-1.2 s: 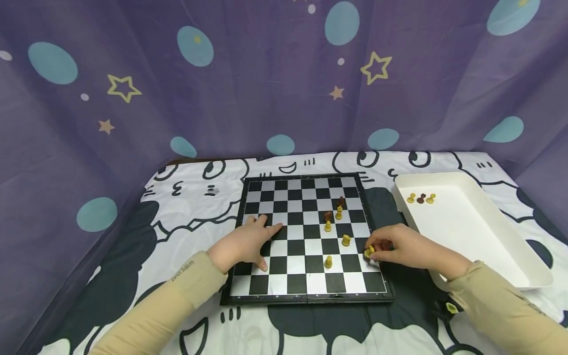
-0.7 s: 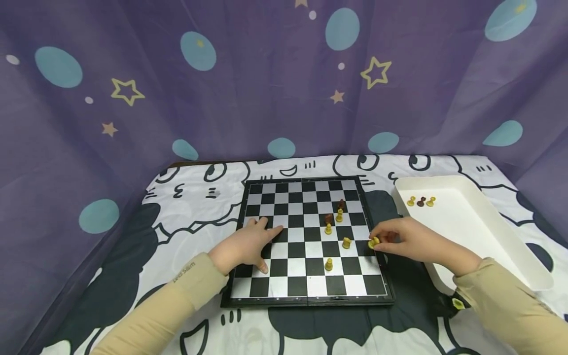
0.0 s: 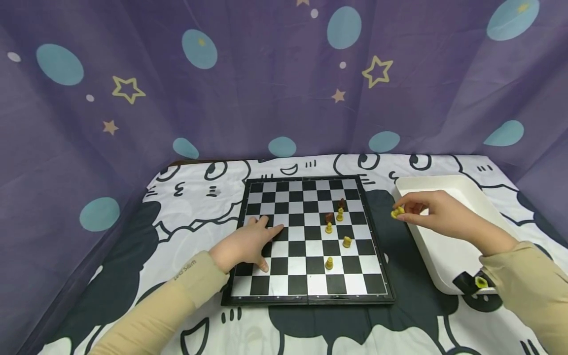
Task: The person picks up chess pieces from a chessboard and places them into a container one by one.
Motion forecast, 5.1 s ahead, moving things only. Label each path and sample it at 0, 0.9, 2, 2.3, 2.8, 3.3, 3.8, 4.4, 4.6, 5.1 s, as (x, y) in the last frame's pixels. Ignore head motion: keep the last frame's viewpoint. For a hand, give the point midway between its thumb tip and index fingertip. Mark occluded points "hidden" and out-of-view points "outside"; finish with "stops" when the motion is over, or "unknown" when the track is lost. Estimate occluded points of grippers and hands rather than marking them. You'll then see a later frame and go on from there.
yellow chess pawn: (397, 212) (444, 193) (443, 202) stops
right hand: (390, 216) (434, 193) (436, 201) (436, 202) (436, 200) (437, 194) (428, 194) (402, 196) (390, 198) (364, 198)

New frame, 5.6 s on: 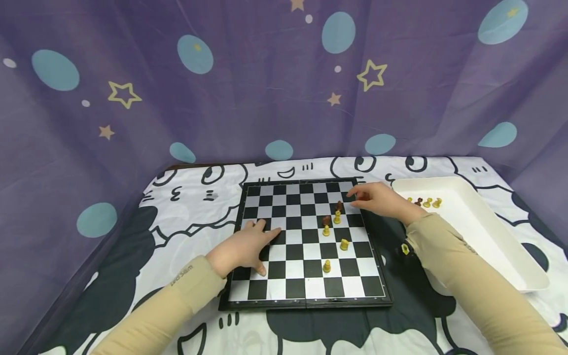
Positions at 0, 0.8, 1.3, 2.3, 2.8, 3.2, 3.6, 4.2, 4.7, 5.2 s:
dark brown chess pawn: (340, 206) (340, 206) (340, 205) (341, 202) (352, 200) (360, 203) (378, 196) (411, 196) (413, 209) (412, 212)
right hand: (343, 201) (332, 204) (332, 205) (335, 199) (345, 198) (354, 201) (372, 193) (406, 192) (406, 206) (406, 210)

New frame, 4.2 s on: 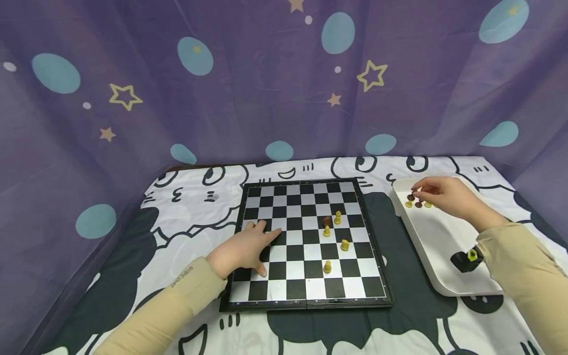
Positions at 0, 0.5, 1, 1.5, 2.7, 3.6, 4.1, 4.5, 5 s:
dark brown chess pawn: (412, 196) (414, 209) stops
right hand: (407, 193) (407, 206) (407, 211) (407, 212) (400, 203) (372, 211) (353, 211) (339, 212) (332, 214)

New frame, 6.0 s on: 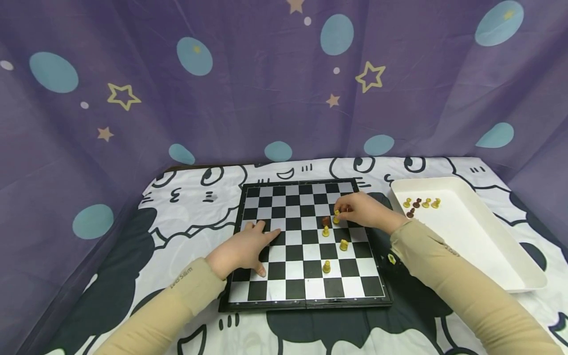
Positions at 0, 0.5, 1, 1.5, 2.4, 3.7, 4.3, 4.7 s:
yellow chess bishop: (336, 217) (338, 213) (352, 214) (367, 214) (408, 192) (422, 208) stops
right hand: (330, 216) (332, 213) (345, 214) (361, 213) (402, 191) (416, 206) (414, 209) (415, 210)

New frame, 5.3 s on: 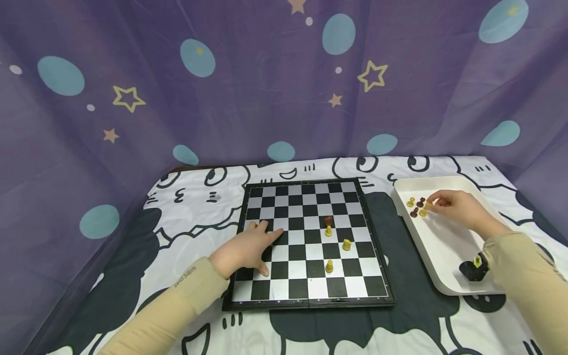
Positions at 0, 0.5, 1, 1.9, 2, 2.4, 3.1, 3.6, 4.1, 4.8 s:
right hand: (421, 205) (417, 200) (406, 201) (365, 216) (359, 221) (347, 232) (338, 244) (337, 248) (338, 248) (339, 239)

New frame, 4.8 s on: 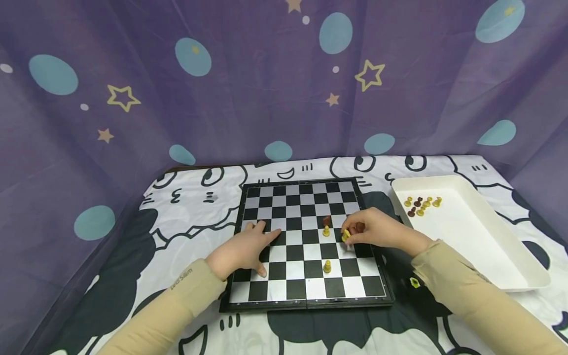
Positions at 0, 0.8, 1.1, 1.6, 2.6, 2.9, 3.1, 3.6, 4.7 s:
yellow chess rook: (346, 236) (361, 231) (370, 224) (389, 207) (433, 194) (438, 198) (436, 201) (435, 207) (432, 210)
right hand: (337, 239) (352, 235) (361, 228) (381, 211) (424, 197) (428, 199) (428, 202) (427, 208) (424, 213)

